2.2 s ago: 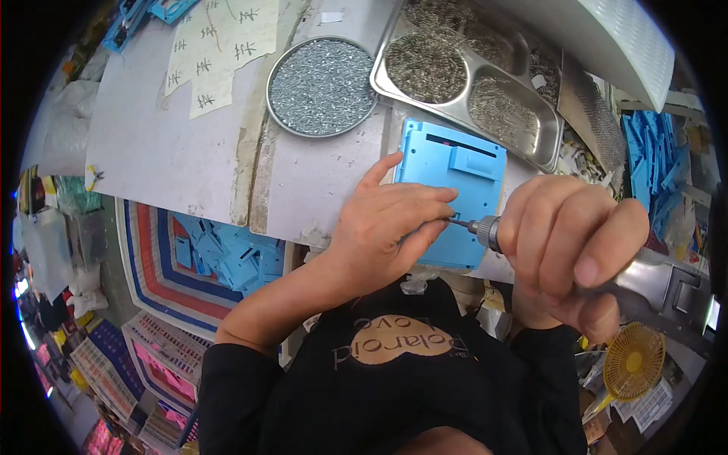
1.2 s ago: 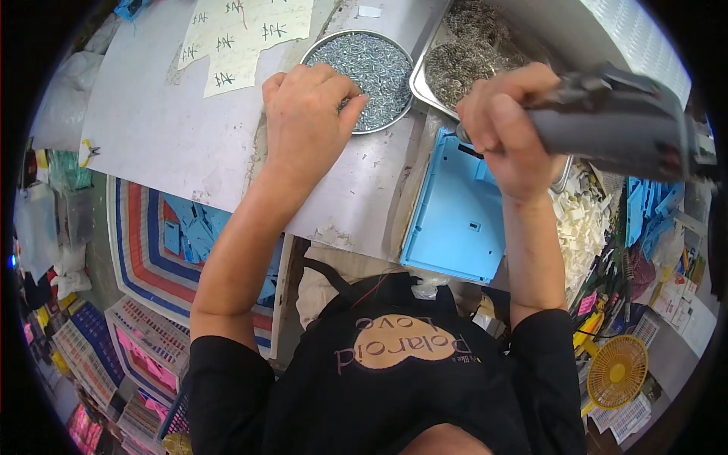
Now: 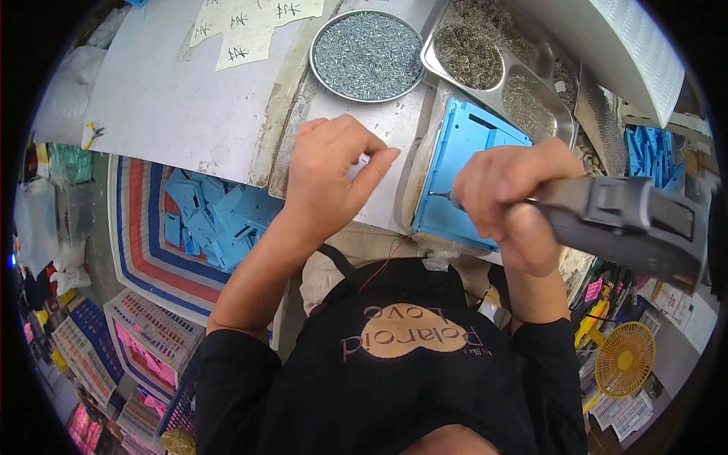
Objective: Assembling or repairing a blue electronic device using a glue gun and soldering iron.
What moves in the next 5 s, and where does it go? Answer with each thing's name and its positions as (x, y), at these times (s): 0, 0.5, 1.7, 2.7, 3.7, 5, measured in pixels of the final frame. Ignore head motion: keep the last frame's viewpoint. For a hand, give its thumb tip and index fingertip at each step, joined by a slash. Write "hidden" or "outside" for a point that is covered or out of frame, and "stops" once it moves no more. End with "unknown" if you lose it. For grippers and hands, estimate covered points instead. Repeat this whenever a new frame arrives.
gray electric screwdriver: (591, 216) (601, 251) (606, 288) (640, 277) (675, 216) hidden
closed blue plastic device: (469, 171) (469, 171) (487, 177) (485, 185) hidden hidden
left hand: (393, 158)/(379, 160) (418, 206)/(420, 198) (418, 222)/(454, 196) (483, 158)/(501, 128) outside (423, 214)/(424, 155)
right hand: (507, 218)/(501, 191) (537, 273)/(528, 213) (543, 283)/(544, 247) (618, 270)/(610, 246) (658, 220)/(654, 160) (513, 193)/(535, 160)

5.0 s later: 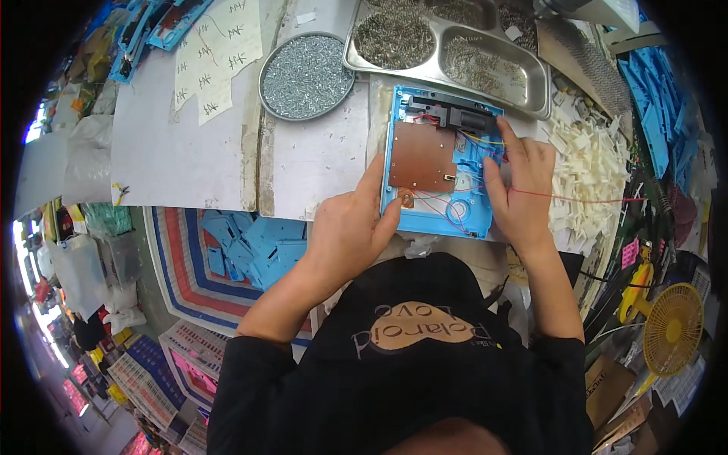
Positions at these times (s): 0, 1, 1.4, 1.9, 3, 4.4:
open blue casing with circuit board: (441, 163) (436, 151) (436, 152) (428, 150) (463, 153) (411, 168)
left hand: (394, 205)/(381, 149) (435, 237)/(463, 214) (404, 257)/(424, 242) (414, 268)/(438, 258) (412, 210)/(418, 188) (365, 239)/(367, 231)
right hand: (490, 162)/(502, 119) (474, 273)/(467, 256) (463, 213)/(456, 195) (452, 232)/(443, 209) (447, 242)/(451, 228) (442, 285)/(450, 279)

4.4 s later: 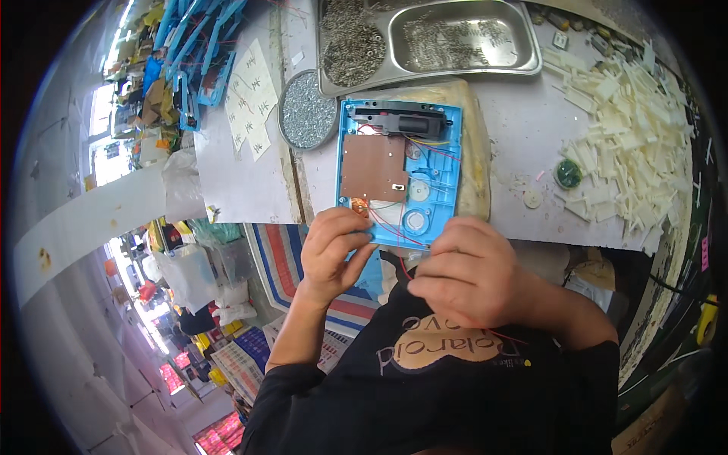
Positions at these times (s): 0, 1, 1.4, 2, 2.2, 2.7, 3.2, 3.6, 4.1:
open blue casing with circuit board: (398, 173) (398, 182) (389, 174) (379, 182) (384, 184) (384, 192) (471, 197) (437, 202) (341, 192)
left hand: (375, 243)/(367, 237) (361, 255)/(349, 250) (342, 251)/(333, 246) (341, 250)/(333, 245) (337, 251)/(331, 245) (339, 255)/(332, 251) (405, 276)/(390, 259) (372, 234)/(397, 211) (313, 235)/(320, 212)
right hand: (430, 290)/(418, 284) (453, 303)/(448, 294) (453, 333)/(442, 325) (431, 369)/(400, 361) (400, 376)/(366, 375) (403, 330)/(366, 309) (493, 260)/(503, 185) (471, 271)/(483, 184) (408, 261)/(408, 196)

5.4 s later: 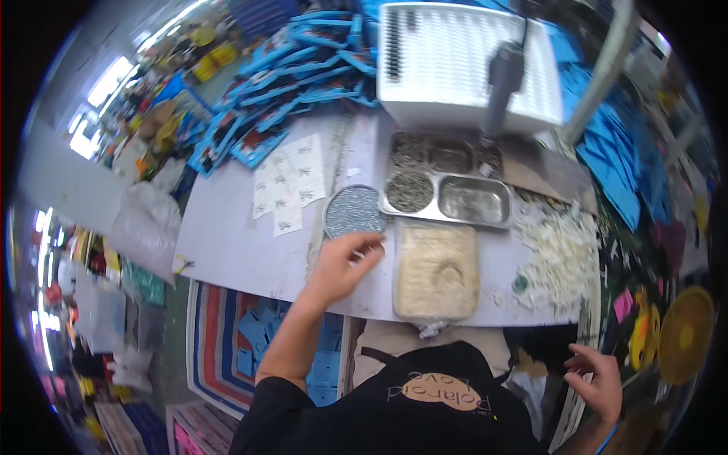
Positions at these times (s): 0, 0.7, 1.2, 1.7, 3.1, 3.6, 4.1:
open blue casing with circuit board: hidden (362, 78) (344, 105) (263, 181) (440, 268) stops
left hand: (373, 250)/(375, 237) (370, 63)/(362, 73) (327, 106)/(322, 123) (257, 218)/(265, 220) (436, 320)/(442, 306) (414, 325)/(419, 319) (403, 342)/(402, 332)
right hand: (570, 377)/(575, 348) (537, 338)/(536, 312) (511, 355)/(508, 327) (456, 352)/(444, 330) (489, 247)/(489, 253) (439, 321)/(438, 300) (417, 324)/(420, 310)

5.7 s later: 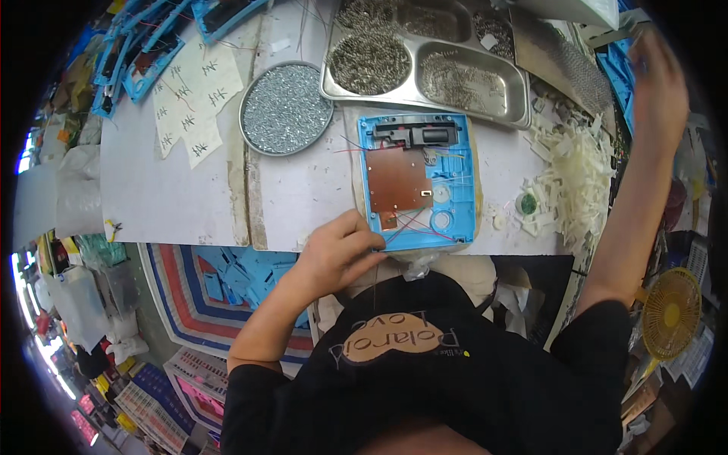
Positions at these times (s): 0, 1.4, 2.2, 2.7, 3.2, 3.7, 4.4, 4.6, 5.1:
white plastic button with stem: hidden hidden (497, 244) (492, 252) (507, 230) (451, 193) (458, 193) stops
left hand: (380, 258)/(380, 245) (454, 143)/(453, 132) (448, 240)/(461, 232) (442, 206)/(445, 187) (448, 186)/(448, 178) (411, 183)/(412, 175) (408, 187)/(411, 182) (406, 190)/(411, 182) (459, 180)/(456, 159)
right hand: (637, 31)/(629, 23) (533, 156)/(536, 152) (489, 262)/(497, 232) (488, 265)/(484, 234) (504, 245)/(506, 216) (465, 205)/(462, 184) (474, 198)/(474, 172) (593, 134)/(592, 124) (545, 144)/(550, 136)

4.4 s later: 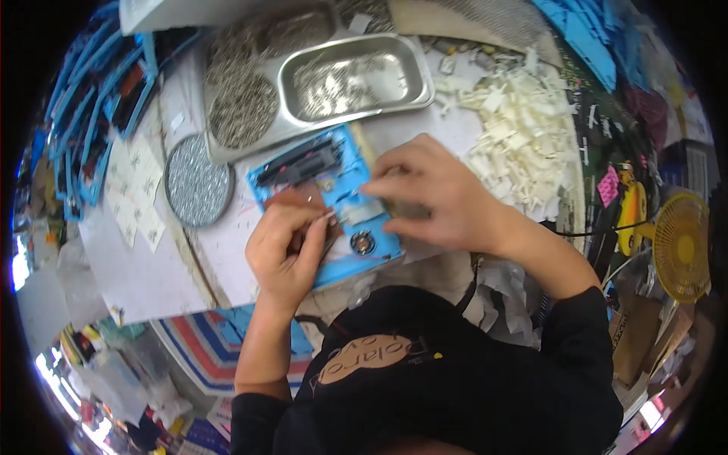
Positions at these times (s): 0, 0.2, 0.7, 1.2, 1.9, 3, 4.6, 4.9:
small gray plastic button: hidden hidden (461, 103) (485, 177) (511, 170) (406, 238) (428, 184) (362, 182)
left hand: (320, 218)/(317, 216) (319, 223)/(317, 216) (354, 202)/(345, 179) (478, 184)/(469, 177) (462, 4)/outside (390, 263)/(377, 234) (357, 219)/(357, 208) (339, 244)/(343, 228)
right hand: (392, 206)/(381, 179) (529, 75)/(526, 64) (463, 112)/(465, 101) (478, 201)/(479, 158) (511, 190)/(505, 150) (411, 259)/(385, 217) (430, 199)/(423, 172) (381, 184)/(372, 164)

